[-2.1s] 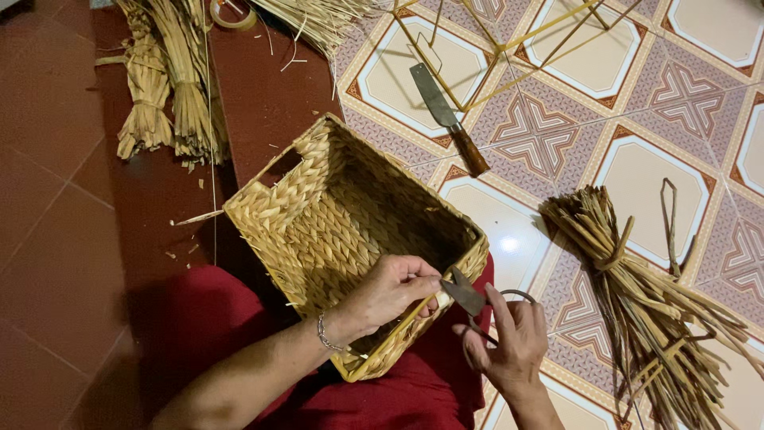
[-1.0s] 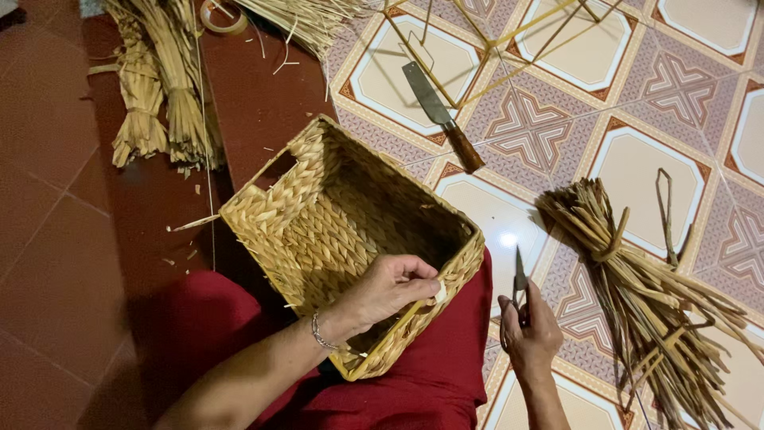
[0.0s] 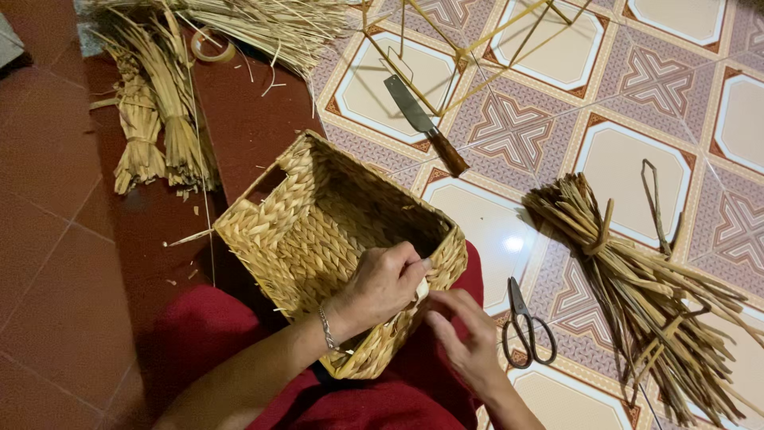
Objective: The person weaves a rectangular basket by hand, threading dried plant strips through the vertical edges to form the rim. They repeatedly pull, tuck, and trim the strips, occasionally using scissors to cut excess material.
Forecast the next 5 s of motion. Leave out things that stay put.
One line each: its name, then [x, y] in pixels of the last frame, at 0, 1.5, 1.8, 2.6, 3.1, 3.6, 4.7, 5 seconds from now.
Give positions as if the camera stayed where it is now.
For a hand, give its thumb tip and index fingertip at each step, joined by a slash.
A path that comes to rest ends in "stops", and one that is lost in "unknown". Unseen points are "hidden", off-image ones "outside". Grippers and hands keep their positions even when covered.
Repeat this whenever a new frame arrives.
rectangular woven basket: [340, 251] [336, 239] [336, 241] [339, 234] [337, 236] [341, 229] stops
pale dried weaving strip: [421, 289] [450, 318] [399, 360] [417, 285] [424, 269] [430, 283] [392, 279] [423, 279]
left hand: [429, 263]/[416, 270] [414, 294]/[407, 280] [415, 288]/[405, 284] [389, 315]/[374, 298] [400, 296]/[396, 273] [406, 299]/[407, 286] [388, 272]/[378, 241] [361, 269]/[311, 214]
right hand: [430, 316]/[429, 298] [451, 356]/[466, 363] [414, 404]/[409, 386] [423, 299]/[423, 304] [422, 282]/[434, 290] [429, 290]/[441, 311] [416, 290]/[403, 270] [430, 293]/[432, 302]

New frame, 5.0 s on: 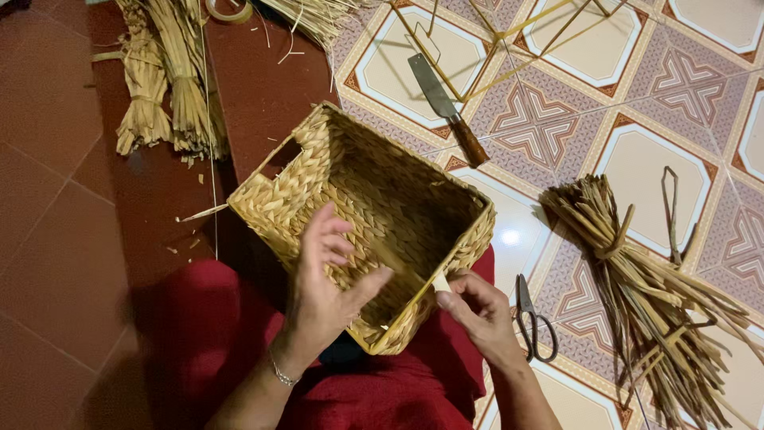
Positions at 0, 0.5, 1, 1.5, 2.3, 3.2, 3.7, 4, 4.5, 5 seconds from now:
pale dried weaving strip: [437, 282] [446, 314] [454, 328] [394, 374] [367, 275] [431, 297] [440, 351] [438, 355] [378, 269] [402, 258]
left hand: [383, 271]/[334, 210] [449, 274]/[431, 267] [451, 260]/[436, 276] [420, 305]/[420, 284] [376, 272]/[380, 263] [422, 306]/[418, 290] [424, 305]/[422, 300] [416, 323]/[421, 289] [411, 289]/[406, 258] [410, 289]/[379, 222]
right hand: [443, 297]/[444, 305] [440, 340]/[458, 339] [454, 356]/[478, 370] [426, 354]/[429, 348] [461, 264]/[473, 239] [431, 312]/[441, 320] [436, 337]/[448, 354] [430, 343]/[438, 356] [435, 300]/[432, 290] [425, 302]/[416, 295]

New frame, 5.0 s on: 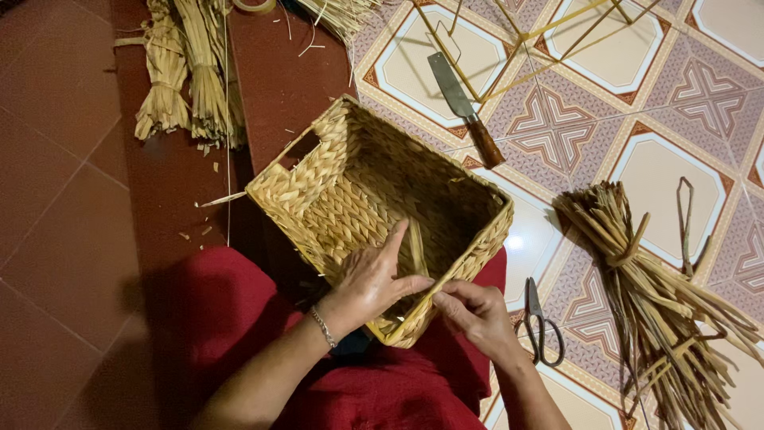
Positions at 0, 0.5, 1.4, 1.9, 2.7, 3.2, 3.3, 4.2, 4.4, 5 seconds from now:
black scissors: [535, 315] [535, 315] [527, 321] [550, 303] [493, 186] [496, 185] [498, 188] [517, 303] stops
pale dried weaving strip: [417, 253] [444, 312] [441, 347] [441, 335] [441, 335] [441, 335] [441, 335] [444, 337] [444, 334] [406, 349]
left hand: [424, 284]/[395, 216] [448, 300]/[430, 297] [447, 276]/[411, 297] [446, 184]/[442, 191] [450, 179]/[443, 181] [449, 179]/[445, 183] [444, 175]/[439, 180] [427, 299]/[422, 279] [430, 309]/[428, 283] [430, 314]/[431, 289]
right hand: [438, 298]/[428, 291] [439, 323]/[458, 321] [521, 339]/[536, 329] [547, 310]/[555, 296] [517, 205]/[490, 166] [540, 195]/[496, 166] [538, 200]/[506, 168] [510, 320]/[528, 302] [512, 302]/[512, 303] [450, 342]/[447, 350]

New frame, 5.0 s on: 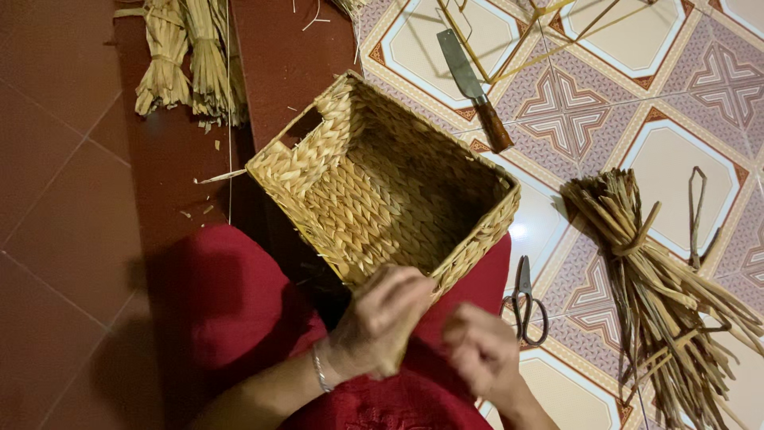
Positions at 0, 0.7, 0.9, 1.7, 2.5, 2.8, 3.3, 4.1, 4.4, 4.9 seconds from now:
pale dried weaving strip: [403, 337] [439, 272] [439, 275] [440, 312] [416, 270] [415, 267] [424, 266] [419, 275] [419, 276] [425, 285]
left hand: [430, 303]/[432, 278] [430, 268]/[429, 215] [433, 282]/[435, 228] [429, 299]/[431, 271] [397, 254]/[376, 195] [389, 260]/[398, 240] [411, 271]/[415, 262] [419, 294]/[415, 282] [418, 290]/[423, 275] [423, 298]/[429, 270]
right hand: [449, 332]/[446, 340] [451, 284]/[455, 255] [446, 289]/[446, 263] [438, 325]/[450, 342] [429, 297]/[442, 285] [428, 296]/[444, 284] [431, 299]/[450, 291] [431, 303]/[444, 295] [427, 304]/[432, 298] [442, 315]/[445, 318]

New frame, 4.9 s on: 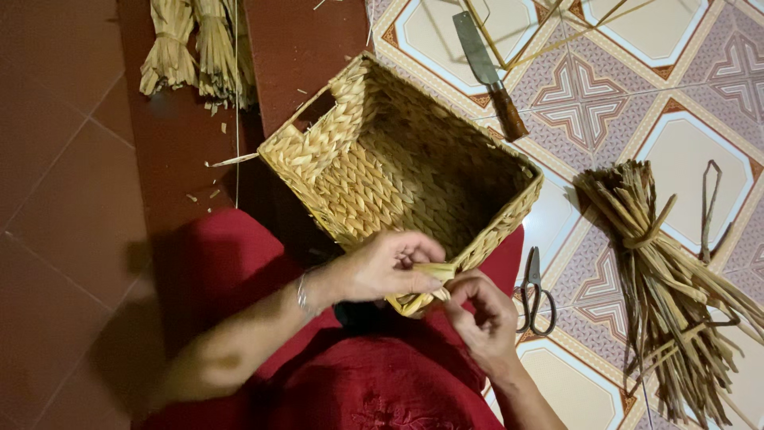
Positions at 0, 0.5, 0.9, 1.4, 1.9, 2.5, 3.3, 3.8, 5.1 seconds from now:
pale dried weaving strip: [436, 276] [455, 312] [455, 313] [443, 309] [446, 312] [419, 272] [424, 273] [426, 276] [429, 277]
left hand: [435, 289]/[441, 261] [438, 298]/[436, 280] [444, 282]/[438, 275] [451, 293]/[440, 274] [435, 297]/[441, 269] [411, 267]/[402, 214] [409, 262]/[413, 259] [411, 278]/[421, 266] [420, 295]/[437, 275]
right hand: [453, 306]/[456, 309] [470, 338]/[478, 344] [514, 321]/[476, 334] [433, 315]/[443, 325] [443, 334]/[456, 347] [443, 283]/[456, 274] [425, 298]/[450, 280] [424, 303]/[449, 282] [430, 302]/[440, 296]

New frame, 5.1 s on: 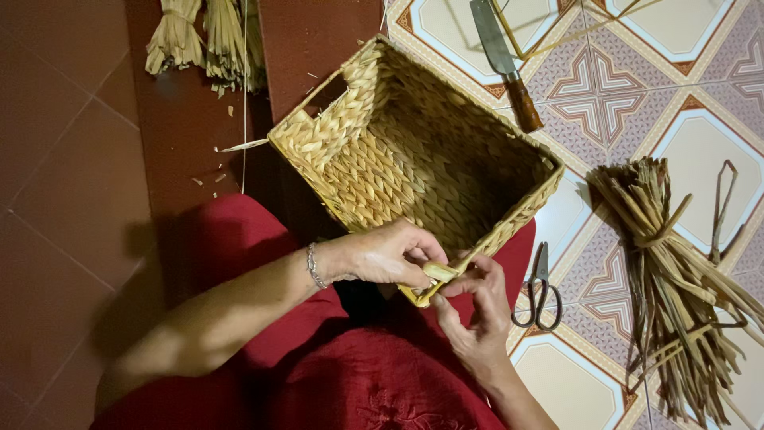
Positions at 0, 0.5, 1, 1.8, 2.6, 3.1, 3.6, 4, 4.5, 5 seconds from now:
rectangular woven basket: [414, 168] [415, 168] [413, 168] [369, 215] [404, 188] [420, 168] [419, 171] [419, 167] [420, 168] [418, 173]
pale dried weaving strip: [437, 272] [437, 275] [437, 271] [408, 304] [433, 284] [445, 281] [450, 303] [445, 290] [450, 314] [442, 280]
left hand: [427, 290]/[445, 270] [427, 287]/[436, 260] [424, 283]/[444, 263] [398, 315]/[415, 287] [418, 284]/[427, 263] [436, 301]/[442, 262] [440, 291]/[432, 285] [439, 287]/[443, 265] [441, 309]/[455, 284] [442, 269]/[443, 269]
right hand: [436, 298]/[447, 292] [434, 304]/[446, 292] [432, 294]/[443, 292] [401, 337]/[406, 326] [461, 321]/[463, 322] [451, 299]/[455, 302] [463, 330]/[464, 332] [448, 304]/[444, 314] [448, 320]/[457, 328] [450, 286]/[470, 247]

